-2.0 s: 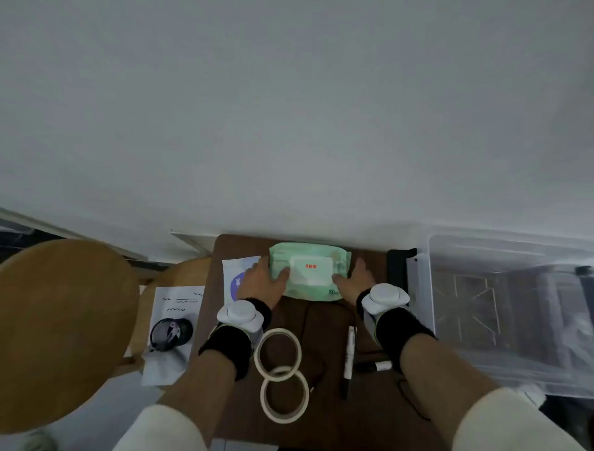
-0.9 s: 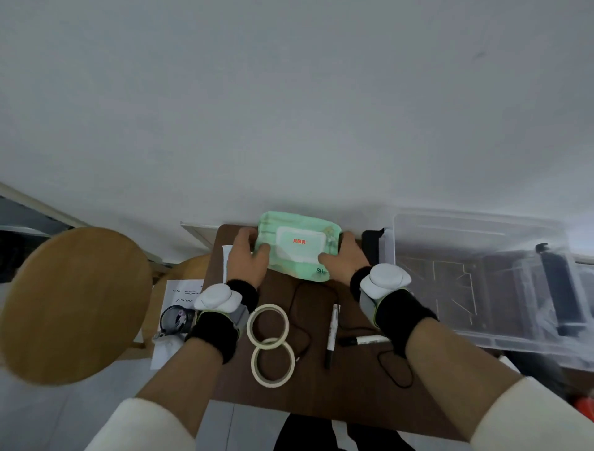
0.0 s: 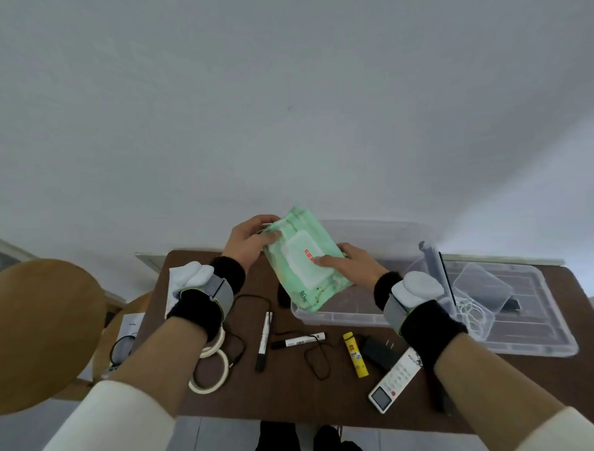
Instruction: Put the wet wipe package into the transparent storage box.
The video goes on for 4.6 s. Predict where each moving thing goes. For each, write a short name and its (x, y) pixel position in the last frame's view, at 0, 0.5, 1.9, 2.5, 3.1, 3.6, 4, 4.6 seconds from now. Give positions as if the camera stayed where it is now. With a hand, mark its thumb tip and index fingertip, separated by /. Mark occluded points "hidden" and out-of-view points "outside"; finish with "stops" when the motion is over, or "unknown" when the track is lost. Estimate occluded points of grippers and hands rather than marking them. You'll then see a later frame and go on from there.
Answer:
green wet wipe package: (304, 258) (336, 266) (324, 288) (323, 290) (323, 288) (323, 287) (329, 288) (329, 288)
left hand: (279, 236)/(280, 223) (316, 236)/(320, 226) (298, 247)/(297, 226) (300, 245)/(298, 223) (299, 247)/(297, 225) (301, 248)/(295, 226) (308, 253)/(308, 233) (357, 283)/(358, 271)
right hand: (312, 257)/(323, 251) (338, 266)/(338, 260) (322, 282)/(338, 286) (326, 292)/(340, 281) (326, 290)/(333, 285) (329, 287)/(340, 288) (339, 281)/(343, 283) (381, 297)/(377, 295)

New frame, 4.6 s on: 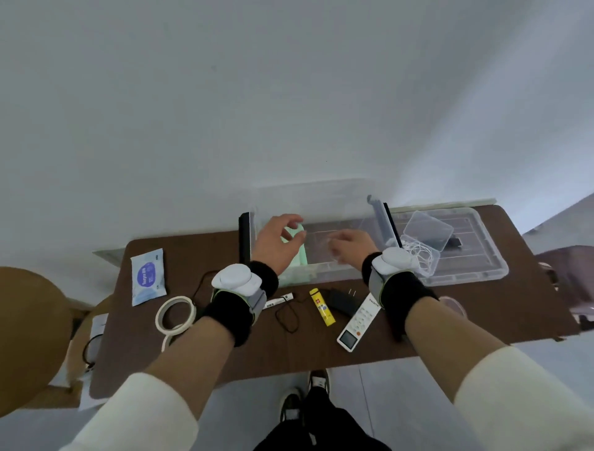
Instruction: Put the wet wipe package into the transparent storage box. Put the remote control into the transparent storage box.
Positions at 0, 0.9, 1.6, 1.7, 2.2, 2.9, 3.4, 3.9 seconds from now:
white remote control: (360, 322) (360, 322) (360, 322) (360, 322) (363, 319) (369, 320) (386, 303) (401, 289)
left hand: (304, 231)/(304, 221) (348, 295)/(351, 291) (351, 321)/(348, 309) (350, 321)/(349, 307) (357, 326)/(358, 311) (367, 324)/(363, 310) (395, 318)/(382, 295) (411, 306)/(396, 287)
right hand: (331, 244)/(328, 244) (384, 314)/(387, 303) (370, 327)/(380, 317) (370, 327)/(379, 317) (365, 328)/(370, 317) (377, 315)/(380, 318) (391, 294)/(396, 302) (400, 280)/(400, 282)

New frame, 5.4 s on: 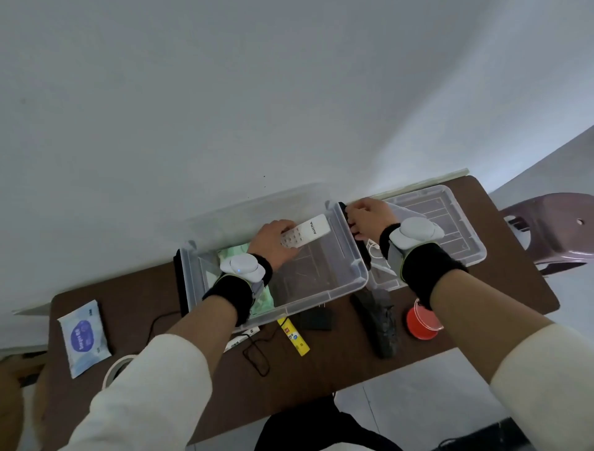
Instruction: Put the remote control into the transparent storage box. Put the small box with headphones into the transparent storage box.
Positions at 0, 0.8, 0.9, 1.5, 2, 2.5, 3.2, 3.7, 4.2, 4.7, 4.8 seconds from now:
small clear box with headphones: (379, 257) (379, 257) (379, 257) (379, 257) (379, 257) (379, 257) (379, 257) (379, 257) (391, 253) (386, 255) (386, 254)
left hand: (297, 248)/(294, 227) (292, 246)/(292, 229) (290, 248)/(291, 233) (288, 243)/(285, 236) (297, 239)/(287, 233) (313, 223)/(305, 223) (374, 208)/(376, 197) (403, 220)/(395, 197) (394, 231)/(382, 213) (387, 238)/(374, 226) (385, 237)/(377, 231)
right hand: (352, 212)/(346, 215) (335, 202)/(324, 200) (333, 202)/(322, 202) (335, 203)/(323, 202) (335, 202)/(331, 200) (348, 216)/(342, 227) (405, 229)/(408, 220) (427, 239)/(430, 223) (416, 248)/(421, 238) (408, 252)/(414, 236) (405, 249)/(411, 232)

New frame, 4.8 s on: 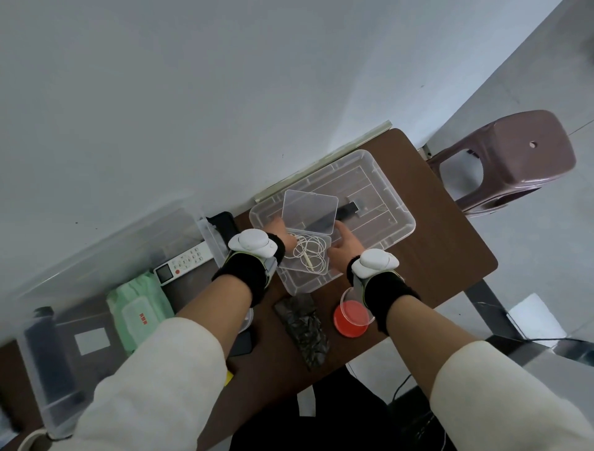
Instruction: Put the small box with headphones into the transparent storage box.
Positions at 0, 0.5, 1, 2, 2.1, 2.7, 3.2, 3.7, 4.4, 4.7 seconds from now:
small clear box with headphones: (306, 247) (309, 238) (303, 224) (221, 230) (213, 234) (166, 249) (159, 253) (160, 255) (188, 283) (205, 281)
left hand: (292, 236)/(287, 227) (290, 227)/(285, 208) (272, 218)/(270, 194) (170, 227)/(169, 216) (163, 230)/(159, 216) (138, 267)/(140, 269) (135, 269)/(131, 263) (117, 257)/(125, 268) (165, 287)/(150, 297) (186, 288)/(179, 288)
right hand: (319, 244)/(328, 219) (323, 231)/(327, 202) (330, 222)/(323, 181) (263, 218)/(237, 205) (248, 221)/(229, 208) (195, 247)/(192, 216) (187, 253)/(186, 226) (190, 250)/(182, 233) (204, 231)/(204, 212) (208, 234)/(202, 220)

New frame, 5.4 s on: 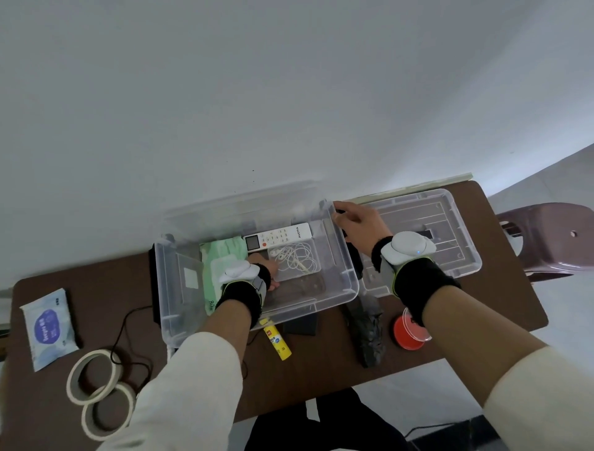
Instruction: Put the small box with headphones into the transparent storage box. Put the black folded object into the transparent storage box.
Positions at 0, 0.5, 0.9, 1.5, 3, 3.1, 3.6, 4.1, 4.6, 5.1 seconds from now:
black folded plastic bag: (366, 331) (366, 331) (366, 331) (366, 331) (366, 331) (366, 331) (365, 329) (358, 329) (356, 331) (377, 327)
left hand: (280, 265)/(273, 271) (277, 261)/(271, 265) (271, 254)/(266, 257) (242, 260)/(237, 259) (337, 322)/(344, 324) (345, 324)/(349, 327) (348, 324)/(336, 312) (360, 329)/(347, 317) (355, 325)/(349, 317) (376, 322)/(379, 305)
right hand: (335, 214)/(331, 202) (341, 215)/(329, 204) (330, 218)/(328, 201) (291, 242)/(291, 225) (371, 290)/(373, 307) (378, 296)/(380, 308) (375, 322)/(381, 312) (363, 330)/(367, 324) (359, 331)/(366, 324) (402, 309)/(390, 314)

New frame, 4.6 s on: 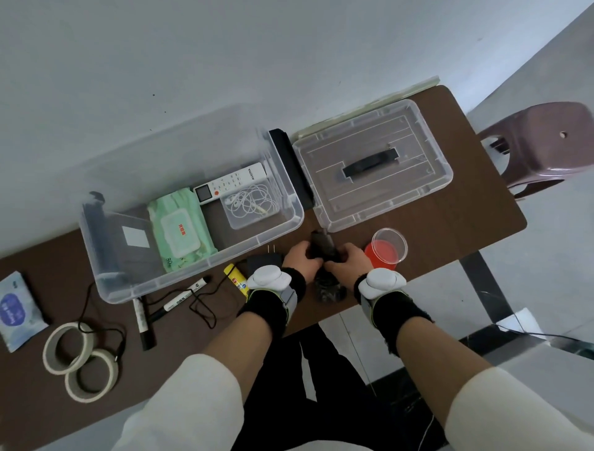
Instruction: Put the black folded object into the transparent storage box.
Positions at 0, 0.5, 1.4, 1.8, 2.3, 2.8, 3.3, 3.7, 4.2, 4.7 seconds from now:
black folded plastic bag: (326, 265) (339, 254) (295, 206) (257, 200) (219, 202) (202, 196) (216, 198) (217, 204) (223, 204) (228, 213)
left hand: (320, 259)/(315, 252) (332, 249)/(336, 232) (282, 197)/(294, 187) (280, 207)/(251, 188) (195, 188)/(197, 196) (203, 197)/(196, 185) (207, 201)/(209, 192) (215, 208)/(213, 201) (211, 208)/(214, 200) (225, 217)/(218, 206)
right hand: (325, 263)/(333, 256) (360, 231)/(348, 239) (292, 175)/(293, 178) (259, 170)/(260, 170) (214, 185)/(237, 183) (195, 173)/(220, 186) (215, 191)/(222, 190) (210, 191)/(229, 192) (218, 196)/(233, 188) (220, 192)/(239, 200)

